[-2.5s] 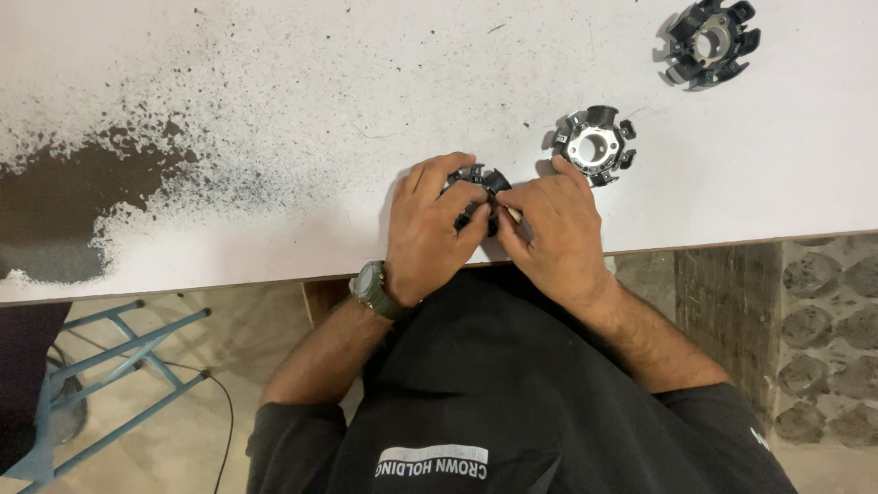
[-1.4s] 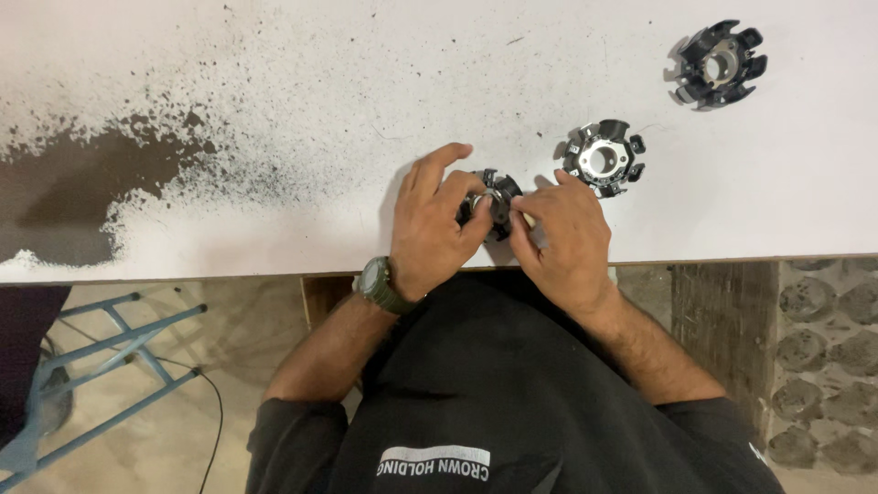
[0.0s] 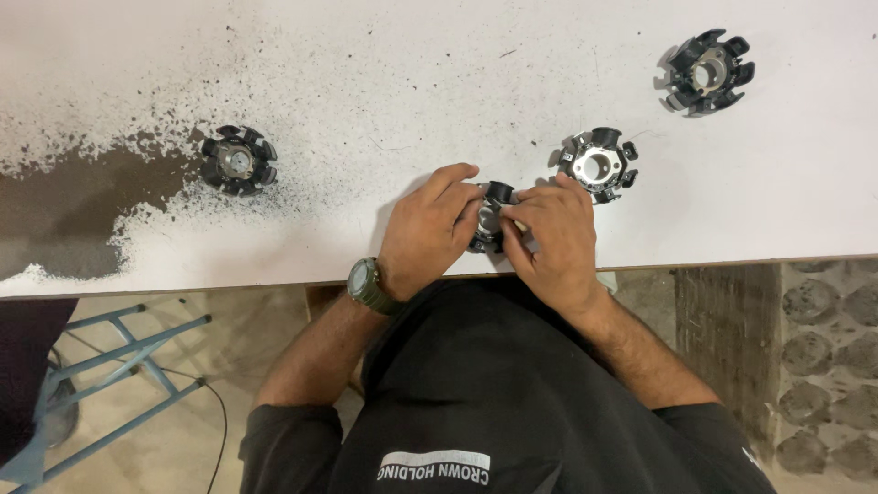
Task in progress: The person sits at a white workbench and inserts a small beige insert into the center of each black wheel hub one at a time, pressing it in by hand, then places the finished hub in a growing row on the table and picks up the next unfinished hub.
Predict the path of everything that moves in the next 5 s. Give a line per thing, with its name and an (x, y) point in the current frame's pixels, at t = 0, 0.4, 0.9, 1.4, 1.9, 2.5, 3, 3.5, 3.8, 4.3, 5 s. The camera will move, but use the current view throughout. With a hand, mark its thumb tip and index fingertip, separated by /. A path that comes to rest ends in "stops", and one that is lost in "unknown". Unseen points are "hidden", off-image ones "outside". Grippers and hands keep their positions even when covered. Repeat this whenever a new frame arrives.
small beige-handled blade tool: (516, 220) (512, 222) (509, 213) (568, 187) (630, 159) (551, 213) (539, 204) (543, 245) (542, 245) (538, 241) (535, 246)
black hub with metal center: (491, 217) (489, 216) (491, 215) (504, 216) (613, 149) stops
black hub with metal center: (597, 165) (597, 165) (597, 165) (597, 165) (686, 108) (692, 116) stops
black hub with metal center: (237, 161) (237, 161) (237, 161) (237, 161) (329, 178) (499, 219) (502, 228) stops
left hand: (476, 205)/(478, 191) (470, 213)/(469, 200) (470, 214)/(468, 203) (450, 233)/(452, 220) (359, 206)/(300, 116) (512, 242)/(495, 200) (466, 262)/(460, 244) (508, 230)/(505, 214) (503, 233)/(504, 219) (508, 229)/(502, 223) (503, 229)/(500, 226)
right hand: (507, 222)/(508, 210) (503, 221)/(505, 213) (502, 219)/(504, 212) (525, 215)/(525, 207) (624, 166)/(633, 163) (539, 211)/(547, 199) (531, 206)/(535, 196) (536, 241)/(543, 231) (531, 242)/(536, 230) (531, 241)/(537, 229) (528, 240)/(525, 233)

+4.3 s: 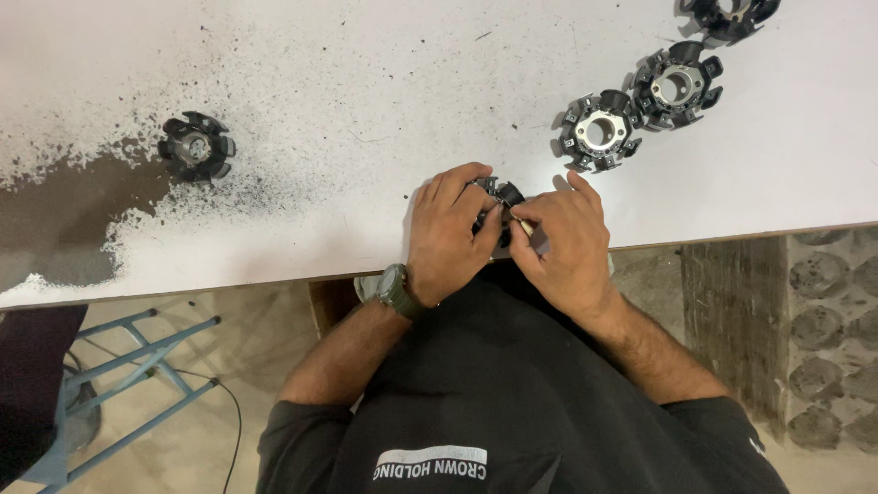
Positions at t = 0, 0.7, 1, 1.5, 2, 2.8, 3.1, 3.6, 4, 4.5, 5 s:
small beige-handled blade tool: (523, 224) (520, 229) (522, 232) (540, 215) (537, 229) (530, 234) (530, 235) (524, 232) (536, 235) stops
left hand: (493, 213)/(486, 207) (488, 214)/(485, 210) (489, 216)/(484, 208) (469, 206)/(462, 185) (492, 215)/(492, 203) (491, 220)/(487, 207) (489, 219)/(489, 205) (495, 224)/(492, 213) (495, 217)/(489, 209) (496, 217)/(492, 208) (494, 217)/(484, 213)
right hand: (517, 224)/(521, 212) (514, 223)/(509, 216) (516, 227)/(514, 218) (531, 213)/(539, 204) (527, 227)/(532, 216) (520, 231)/(525, 221) (519, 230)/(523, 221) (517, 230)/(520, 220) (526, 231)/(533, 222) stops

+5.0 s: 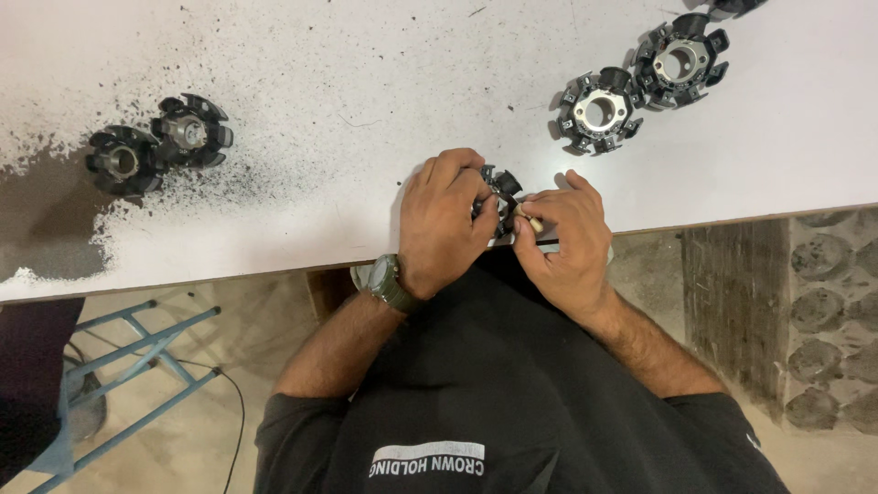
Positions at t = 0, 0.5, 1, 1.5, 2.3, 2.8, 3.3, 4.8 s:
small beige-handled blade tool: (531, 220) (525, 219) (525, 218) (534, 207) (535, 201) (523, 217) (524, 219) (516, 180)
black hub with metal center: (490, 202) (490, 202) (492, 202) (490, 202) (488, 204) (494, 206) (495, 207) (594, 105)
black hub with metal center: (191, 132) (191, 132) (191, 132) (191, 132) (191, 132) (191, 132) (191, 132) (421, 185)
left hand: (490, 202)/(479, 198) (484, 199)/(479, 192) (477, 196)/(469, 191) (487, 202)/(476, 179) (473, 204)/(477, 191) (481, 195)/(480, 182) (473, 204)/(470, 191) (461, 196)/(399, 141)
right hand: (519, 219)/(528, 208) (515, 218)/(519, 208) (521, 218)/(524, 208) (526, 204)/(529, 193) (522, 200)/(525, 189) (513, 214)/(516, 206) (512, 212)/(516, 205) (521, 185)/(529, 173)

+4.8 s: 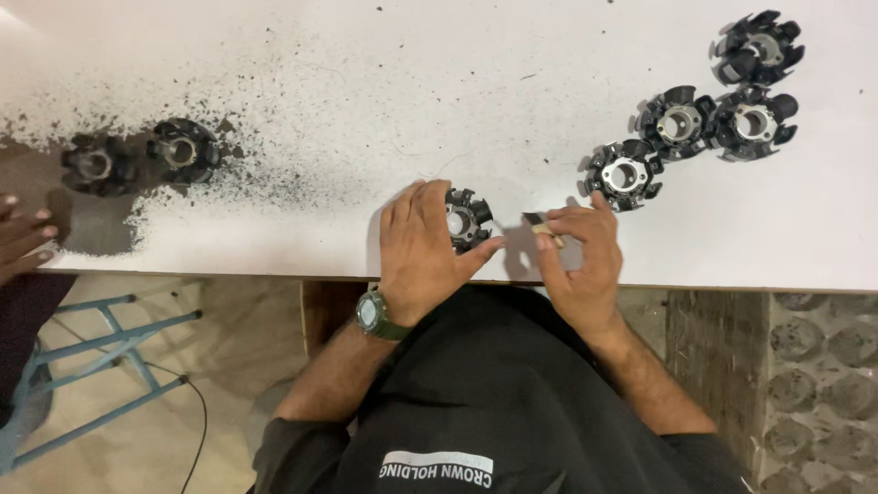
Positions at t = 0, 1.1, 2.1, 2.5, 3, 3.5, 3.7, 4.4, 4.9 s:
small beige-handled blade tool: (545, 229) (503, 242) (500, 245) (502, 241) (503, 235) (507, 229) (508, 226) (505, 240) (505, 241)
black hub with metal center: (460, 221) (459, 228) (459, 229) (459, 229) (458, 232) (463, 232) (465, 231) (471, 236) (472, 237)
left hand: (492, 236)/(446, 179) (466, 232)/(461, 218) (467, 232)/(460, 225) (467, 232)/(461, 225) (461, 232)/(449, 212) (458, 221)/(460, 204) (452, 220)/(455, 208) (456, 232)/(458, 221) (454, 231)/(455, 220)
right hand: (548, 234)/(558, 224) (494, 241)/(493, 229) (490, 241)/(490, 232) (487, 240)/(484, 234) (497, 232)/(499, 222) (496, 229)/(495, 217) (497, 228)/(497, 216) (493, 242)/(495, 230) (492, 240)/(495, 229)

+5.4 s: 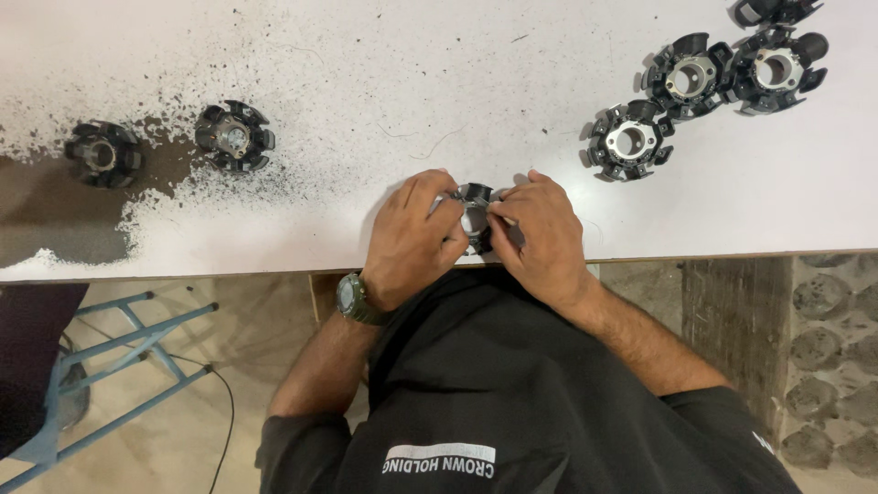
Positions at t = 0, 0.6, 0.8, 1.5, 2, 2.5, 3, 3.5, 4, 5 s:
small beige-handled blade tool: (506, 220) (501, 228) (501, 226) hidden hidden hidden hidden (625, 154) (511, 195) (493, 235)
black hub with metal center: (690, 77) (690, 77) (690, 77) (690, 77) (690, 77) (690, 77) (690, 77) (710, 29) (718, 16) (718, 16)
black hub with metal center: (630, 140) (630, 140) (630, 140) (630, 140) (630, 140) (630, 140) (630, 140) (661, 101) (672, 89) (672, 89)
black hub with metal center: (473, 218) (471, 221) (471, 222) (475, 223) (476, 224) (474, 225) (521, 210) (593, 155) (606, 143) (606, 143)
black hub with metal center: (232, 137) (232, 137) (232, 137) (232, 137) (232, 137) (232, 137) (232, 137) (404, 196) (458, 216) (458, 227)
left hand: (458, 220)/(458, 208) (453, 212)/(454, 202) (449, 219)/(449, 208) (464, 237)/(465, 222) (459, 216)/(456, 206) (453, 227)/(451, 218) (363, 176)/(320, 154) (402, 219)/(398, 133) (470, 229)/(447, 214) (456, 227)/(451, 213)
right hand: (492, 219)/(496, 207) (489, 226)/(491, 216) (490, 224)/(491, 214) (490, 221)/(492, 211) (490, 228)/(491, 220) (486, 228)/(485, 221) (535, 205)/(537, 200) (612, 149)/(620, 147) (511, 201)/(517, 188) (484, 234)/(485, 222)

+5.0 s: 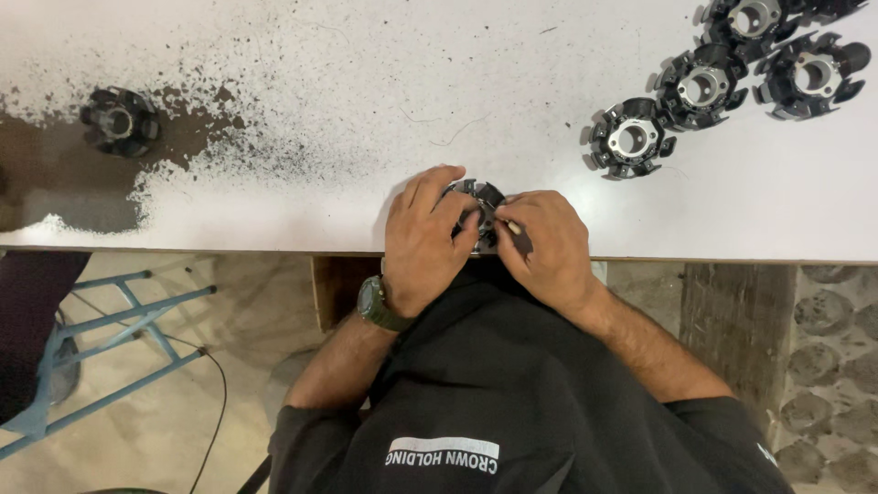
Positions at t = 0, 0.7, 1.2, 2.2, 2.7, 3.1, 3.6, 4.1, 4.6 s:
small beige-handled blade tool: (510, 225) (506, 223) (509, 219) (516, 211) (512, 207) (514, 221) (507, 226) (539, 213) (572, 200)
black hub with metal center: (475, 215) (475, 213) (476, 212) (475, 211) (473, 213) (481, 218) (480, 218) (479, 217) (541, 201)
left hand: (472, 215)/(469, 201) (476, 211)/(470, 208) (474, 212)/(472, 207) (468, 205)/(460, 192) (456, 206)/(458, 191) (464, 206)/(467, 193) (462, 207)/(462, 197) (453, 217)/(452, 206) (425, 220)/(421, 207)
right hand: (501, 224)/(504, 211) (498, 225)/(501, 208) (496, 222)/(496, 211) (501, 210)/(505, 197) (502, 213)/(505, 197) (500, 219)/(503, 206) (495, 222)/(497, 209) (494, 220)/(493, 209) (559, 191)/(562, 182)

